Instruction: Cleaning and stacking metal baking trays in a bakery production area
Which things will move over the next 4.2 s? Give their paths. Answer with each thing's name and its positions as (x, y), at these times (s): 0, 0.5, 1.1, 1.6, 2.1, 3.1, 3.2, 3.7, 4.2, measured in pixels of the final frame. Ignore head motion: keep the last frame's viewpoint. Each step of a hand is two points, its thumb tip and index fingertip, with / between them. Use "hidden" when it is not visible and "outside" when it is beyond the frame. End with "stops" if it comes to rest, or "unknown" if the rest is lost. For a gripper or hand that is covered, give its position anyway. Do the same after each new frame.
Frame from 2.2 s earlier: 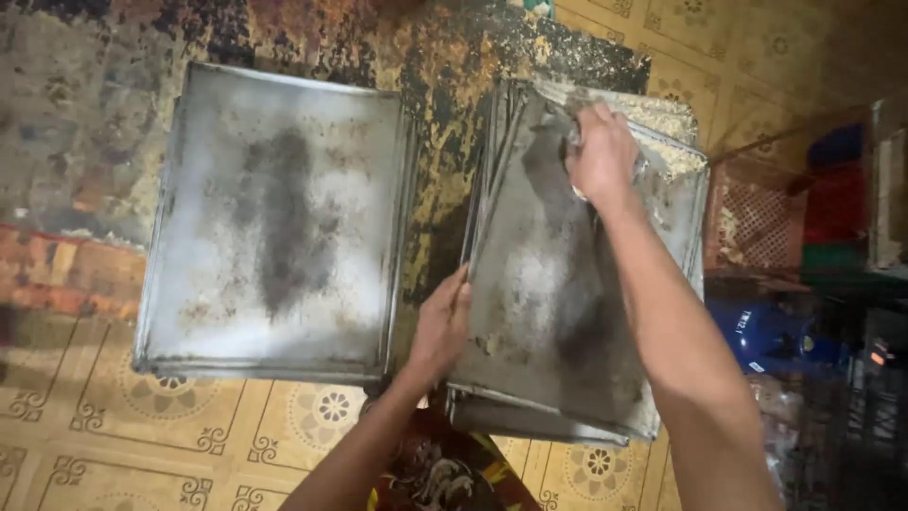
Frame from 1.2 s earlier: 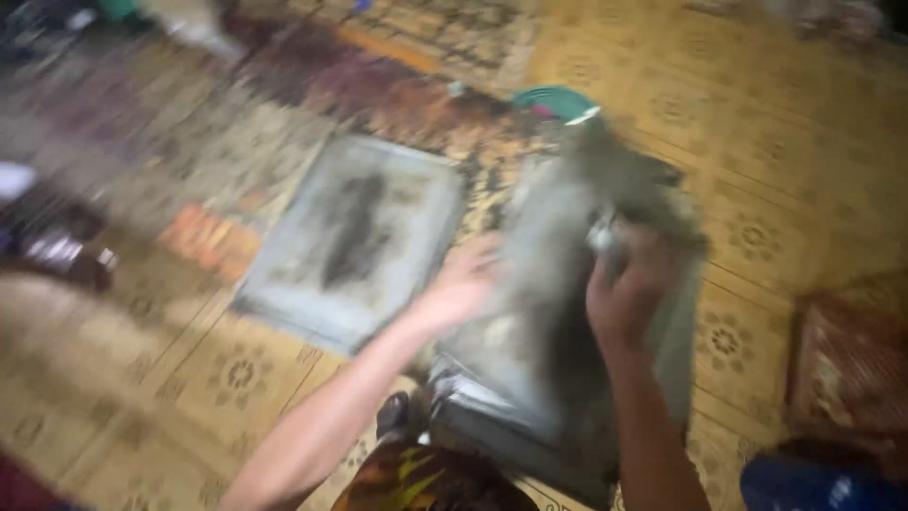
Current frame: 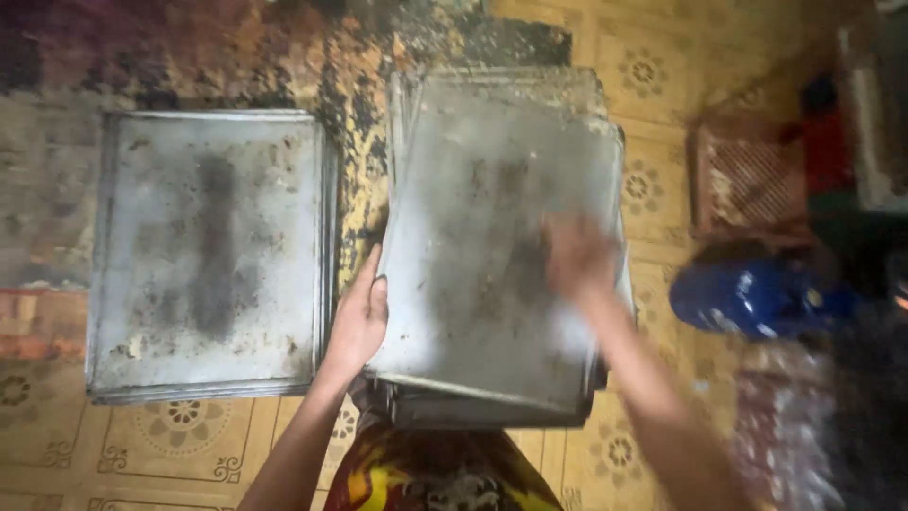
dark cleaning rag: (556, 255) (480, 363) (379, 345) (428, 284) (420, 247) (504, 408) (528, 341) (478, 378) (475, 250)
lightly speckled metal baking tray: (499, 244) (494, 234) (474, 217) (491, 225) (535, 201) (208, 241) stops
mottled metal baking tray: hidden hidden hidden hidden hidden (492, 233) (494, 237) (483, 233) (465, 233)
left hand: (380, 280)/(377, 242) (367, 275)/(371, 257) (326, 267)/(350, 249) (341, 273)/(360, 256) (394, 285)/(396, 242) (366, 287)/(371, 258) (374, 293)/(376, 263) (367, 289)/(368, 267) (331, 280)/(349, 258)
right hand: (558, 266)/(552, 230) (480, 348)/(468, 341) (372, 342)/(376, 329) (420, 280)/(421, 263) (452, 253)/(450, 218) (507, 407)/(486, 373) (525, 317)/(516, 296) (490, 358)/(472, 353) (473, 239)/(473, 260)

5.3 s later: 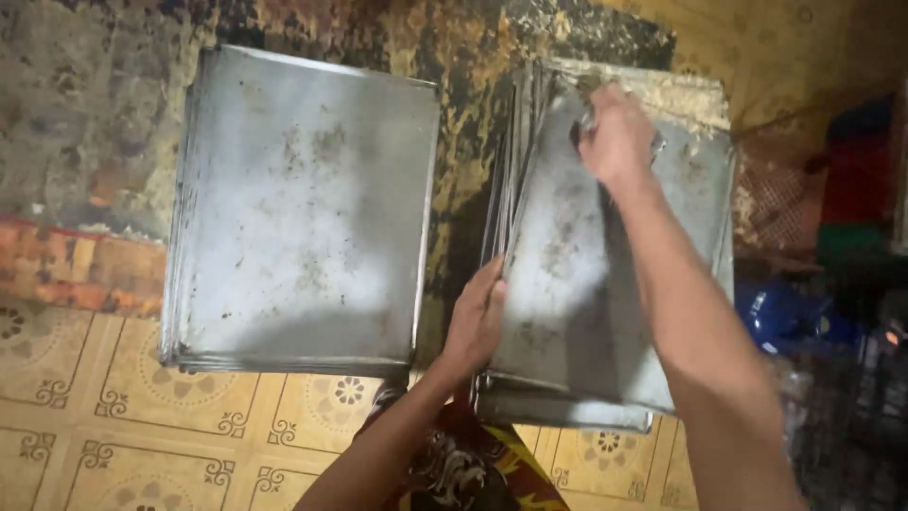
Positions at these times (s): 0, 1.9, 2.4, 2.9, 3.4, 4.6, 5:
dark cleaning rag: (596, 125) (736, 338) (675, 259) (616, 383) (582, 357) (642, 277) (780, 206)
mottled metal baking tray: (610, 248) (288, 222) stops
metal baking tray with brown corner spot: hidden (621, 249) (624, 243) (614, 235) (595, 223) (596, 239) (705, 216)
left hand: (498, 288)/(504, 261) (325, 259)/(329, 260) (536, 293)/(531, 253) (520, 287)/(516, 261) (482, 273)/(486, 248) (516, 280)/(507, 268) (684, 301)/(681, 237)
right hand: (583, 148)/(591, 128) (726, 353)/(737, 340) (672, 265)/(676, 264) (629, 365)/(615, 365) (590, 353)/(573, 336) (639, 281)/(632, 264) (756, 211)/(816, 177)

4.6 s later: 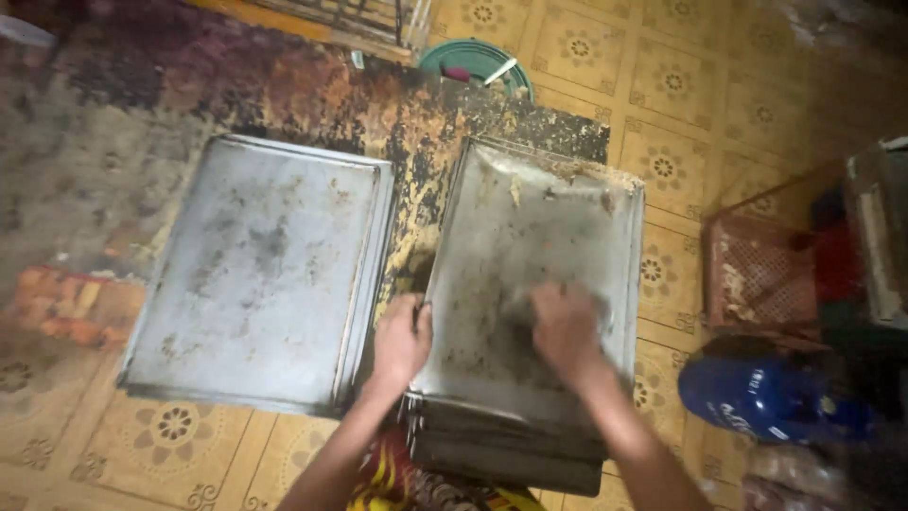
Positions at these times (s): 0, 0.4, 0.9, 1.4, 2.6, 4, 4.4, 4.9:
dark cleaning rag: (550, 309) (563, 216) (616, 365) (570, 413) (592, 218) (433, 380) (498, 162) (561, 169)
metal baking tray with brown corner spot: (528, 284) (585, 248) (283, 259) (271, 267) stops
metal baking tray with ring marks: hidden hidden (526, 281) (542, 270) (528, 258) (507, 251) (516, 264) (523, 261)
left hand: (428, 308)/(425, 299) (493, 291)/(494, 243) (140, 297)/(131, 270) (453, 307)/(435, 275) (450, 314)/(438, 286) (393, 278)/(405, 262) (405, 283)/(412, 266) (419, 284)/(426, 270)
right hand: (546, 312)/(543, 299) (552, 222)/(573, 190) (609, 363)/(610, 359) (575, 408)/(563, 394) (583, 224)/(582, 218) (441, 358)/(436, 343) (486, 171)/(490, 156) (561, 187)/(561, 163)

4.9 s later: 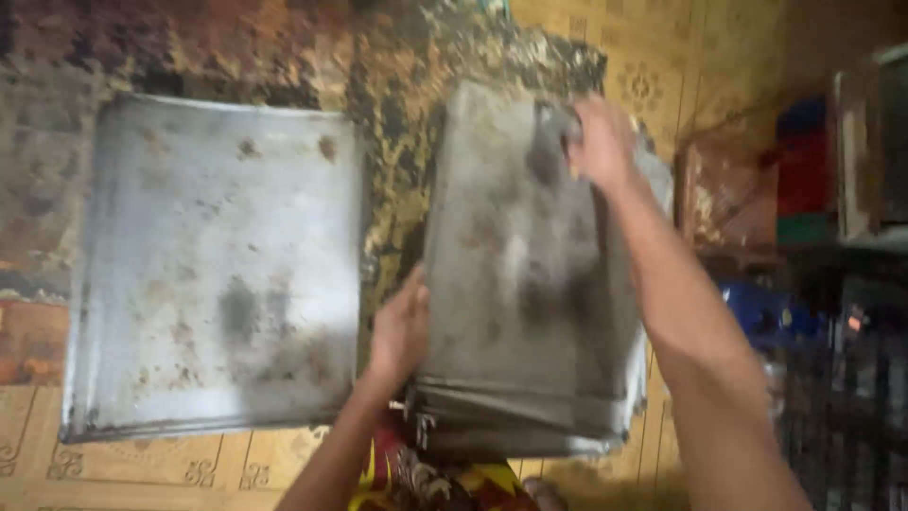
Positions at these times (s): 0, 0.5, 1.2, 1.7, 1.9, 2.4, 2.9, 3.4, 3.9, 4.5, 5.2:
dark cleaning rag: (575, 135) (622, 248) (594, 266) (623, 341) (573, 378) (565, 277) (547, 412) (473, 395) (504, 214) (575, 249) (647, 342)
metal baking tray with ring marks: (528, 241) (516, 247) (563, 195) (249, 260) (204, 258) stops
metal baking tray with brown smudges: hidden hidden (482, 375) (482, 375) (482, 375) (514, 317) (552, 276) (515, 254) (516, 251) (542, 274) (610, 240)
left hand: (422, 294)/(425, 271) (438, 301)/(438, 277) (524, 330)/(518, 270) (31, 382)/(34, 364) (198, 349)/(201, 318) (378, 370)/(355, 325) (433, 323)/(425, 288) (402, 307)/(400, 272) (399, 302)/(399, 267) (438, 322)/(441, 286) (548, 367)/(553, 301)
right hand: (574, 157)/(575, 127) (615, 247)/(612, 240) (622, 257)/(629, 226) (600, 336)/(605, 325) (540, 365)/(531, 334) (560, 278)/(555, 259) (545, 383)/(531, 372) (497, 378)/(489, 382) (505, 208)/(502, 196) (569, 252)/(568, 235) (672, 344)/(666, 363)

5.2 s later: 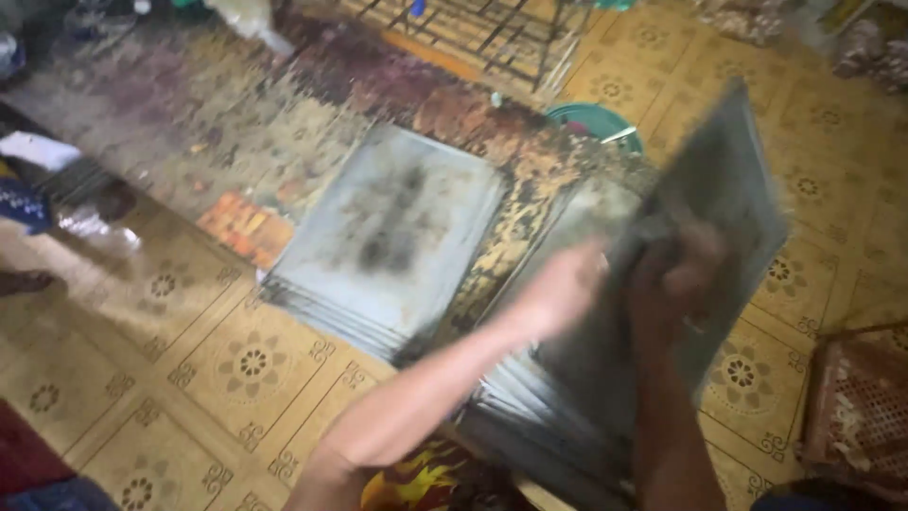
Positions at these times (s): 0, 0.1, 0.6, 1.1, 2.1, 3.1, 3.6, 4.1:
dark cleaning rag: (655, 238) (649, 231) (633, 371) (655, 384) (593, 339) (670, 242) (669, 335) (625, 342)
metal baking tray with brown smudges: (674, 270) (604, 250) (395, 229) (391, 234) (391, 234) (391, 234) (391, 234) hidden
metal baking tray with scorched center: hidden hidden (591, 273) (617, 296) (592, 287) (600, 304) (605, 296) (410, 206)
left hand: (594, 271)/(610, 238) (506, 242)/(521, 198) (366, 212)/(372, 193) (518, 304)/(521, 287) (491, 281)/(502, 270) (502, 285)/(512, 274) (537, 288)/(539, 273) (315, 212)/(320, 193)
right hand: (671, 243)/(666, 256) (648, 239)/(660, 220) (631, 383)/(639, 351) (647, 368)/(647, 356) (586, 344)/(593, 343) (663, 256)/(668, 244) (659, 330)/(659, 326) (624, 341)/(633, 324)

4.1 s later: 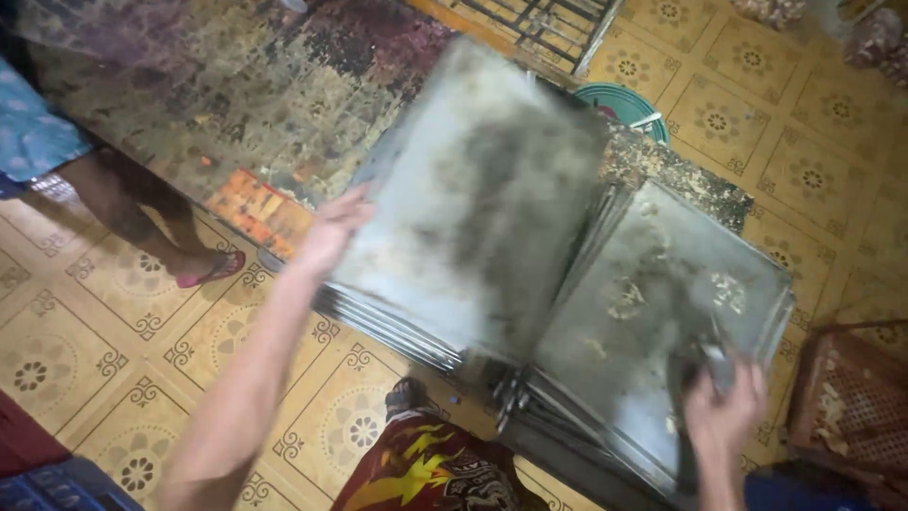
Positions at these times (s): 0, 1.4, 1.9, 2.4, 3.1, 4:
dark cleaning rag: (715, 366) (747, 299) (645, 349) (582, 368) (624, 270) (755, 248)
metal baking tray with scorched center: (461, 199) (428, 218) stops
metal baking tray with crumb marks: (660, 319) (720, 292) (679, 274) (652, 251) (653, 249) (785, 285)
left hand: (379, 213)/(381, 189) (600, 308)/(595, 289) (569, 290)/(568, 278) (556, 272)/(561, 265) (555, 276)/(562, 266) (671, 279)/(680, 255)
right hand: (713, 365)/(727, 349) (750, 298)/(746, 296) (648, 342)/(647, 341) (593, 366)/(581, 346) (622, 272)/(617, 276) (751, 259)/(771, 229)

